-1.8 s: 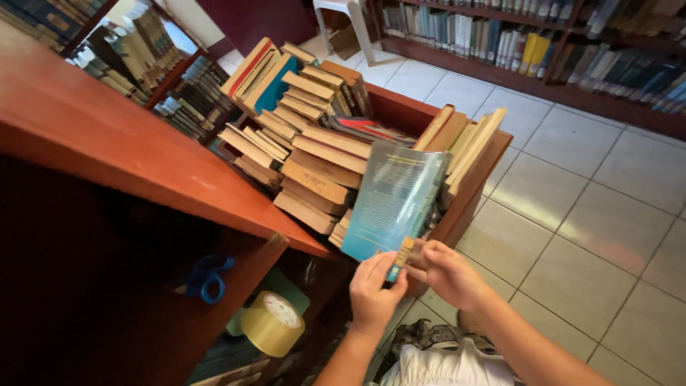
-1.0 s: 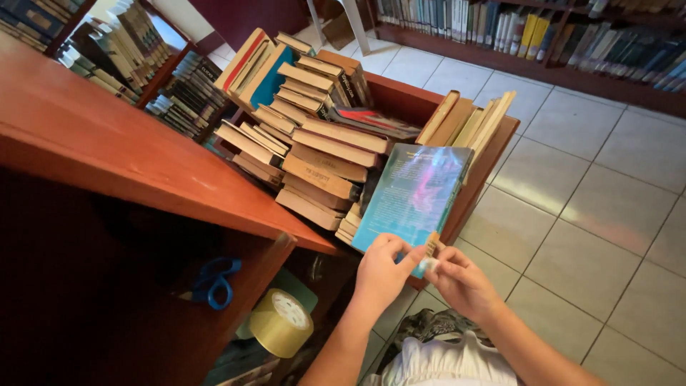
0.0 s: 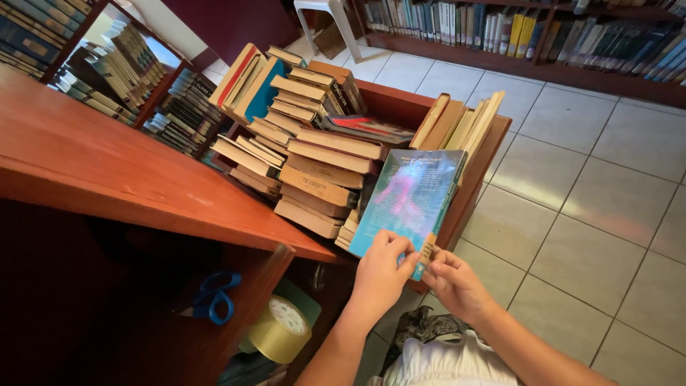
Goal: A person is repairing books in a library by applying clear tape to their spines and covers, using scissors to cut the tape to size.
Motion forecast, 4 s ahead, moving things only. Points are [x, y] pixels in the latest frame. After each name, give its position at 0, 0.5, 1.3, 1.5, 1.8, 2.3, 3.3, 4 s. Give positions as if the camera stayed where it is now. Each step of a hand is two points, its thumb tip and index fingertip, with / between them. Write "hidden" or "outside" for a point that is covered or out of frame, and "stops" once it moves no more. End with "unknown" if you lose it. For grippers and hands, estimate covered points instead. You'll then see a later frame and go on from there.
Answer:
blue paperback book: [409, 208] [410, 208] [405, 207] [406, 206] [400, 208] [414, 234] outside outside
left hand: [416, 254]/[409, 261] [413, 255]/[405, 263] [404, 257]/[394, 243] [403, 261]/[403, 255] [422, 287]/[411, 254] [384, 320]/[384, 291] outside outside
right hand: [431, 264]/[440, 274] [427, 264]/[441, 272] [419, 260]/[414, 243] [419, 256]/[415, 252] [412, 277]/[410, 250] [419, 302]/[427, 274] outside outside

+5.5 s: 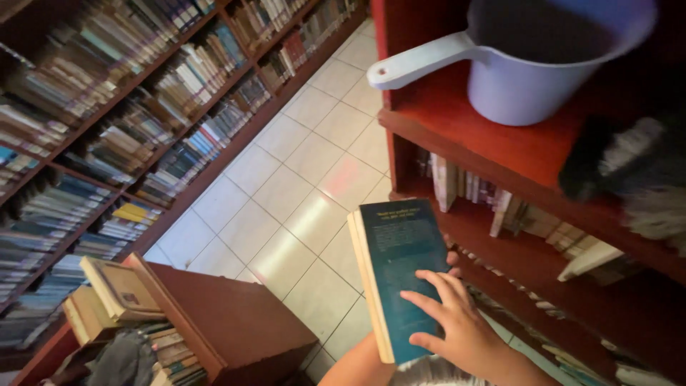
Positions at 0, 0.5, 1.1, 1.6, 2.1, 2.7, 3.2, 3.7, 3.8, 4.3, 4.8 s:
blue paperback book: [402, 279] [406, 267] [406, 277] [400, 275] [405, 292] [346, 336] [189, 382] [119, 371] [115, 379] outside outside
left hand: [419, 268]/[429, 274] [376, 275]/[386, 279] [366, 276]/[376, 278] [355, 273]/[365, 274] [399, 250]/[407, 251] [328, 346]/[324, 348] outside outside outside outside outside
right hand: [412, 335]/[403, 294] [389, 341]/[373, 309] [383, 351]/[372, 321] [382, 349]/[370, 319] [406, 357]/[392, 336] [394, 355]/[386, 321] [253, 348]/[243, 335] [173, 365]/[190, 339] [167, 365]/[192, 341] outside outside

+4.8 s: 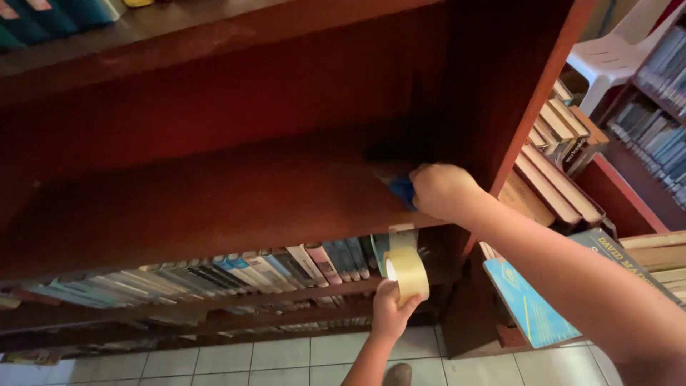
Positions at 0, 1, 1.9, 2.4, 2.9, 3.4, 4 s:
blue-handled scissors: [401, 189] [516, 322] [497, 308] [428, 281] [416, 218] [404, 207] [441, 196]
roll of clear tape: [406, 276] [419, 366] [422, 385] [455, 330] [450, 271] [445, 263] [441, 278]
left hand: [419, 293]/[416, 294] [425, 356]/[417, 340] [430, 373]/[422, 355] [466, 320]/[450, 293] [457, 281]/[425, 261] [453, 272]/[429, 261] [451, 284]/[438, 277]
right hand: [420, 196]/[423, 188] [558, 351]/[544, 328] [535, 323]/[523, 328] [459, 282]/[464, 278] [443, 218]/[458, 218] [455, 205]/[445, 209] [435, 220]/[433, 212]

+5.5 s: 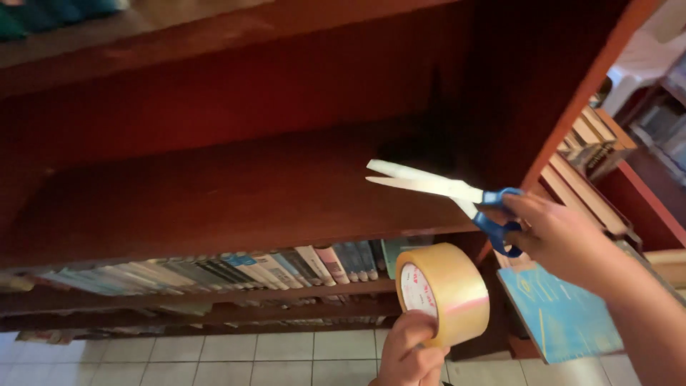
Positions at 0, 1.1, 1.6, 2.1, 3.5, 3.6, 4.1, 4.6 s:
blue-handled scissors: [463, 197] [445, 188] stops
roll of clear tape: [442, 294] [391, 262] [396, 259] [402, 255] [389, 244] [391, 242] [392, 240] [385, 245]
left hand: [445, 348]/[445, 350] [403, 291]/[405, 309] [403, 293]/[404, 303] [407, 291]/[397, 303] [416, 277]/[422, 298] [418, 276]/[422, 298] [414, 274]/[420, 297] [407, 267]/[413, 294]
right hand: [509, 232]/[502, 217] [452, 265]/[441, 253] [454, 260]/[452, 258] [453, 255]/[456, 258] [448, 259]/[439, 252] [449, 257]/[440, 251] [453, 247]/[449, 251] [443, 244]/[448, 245]

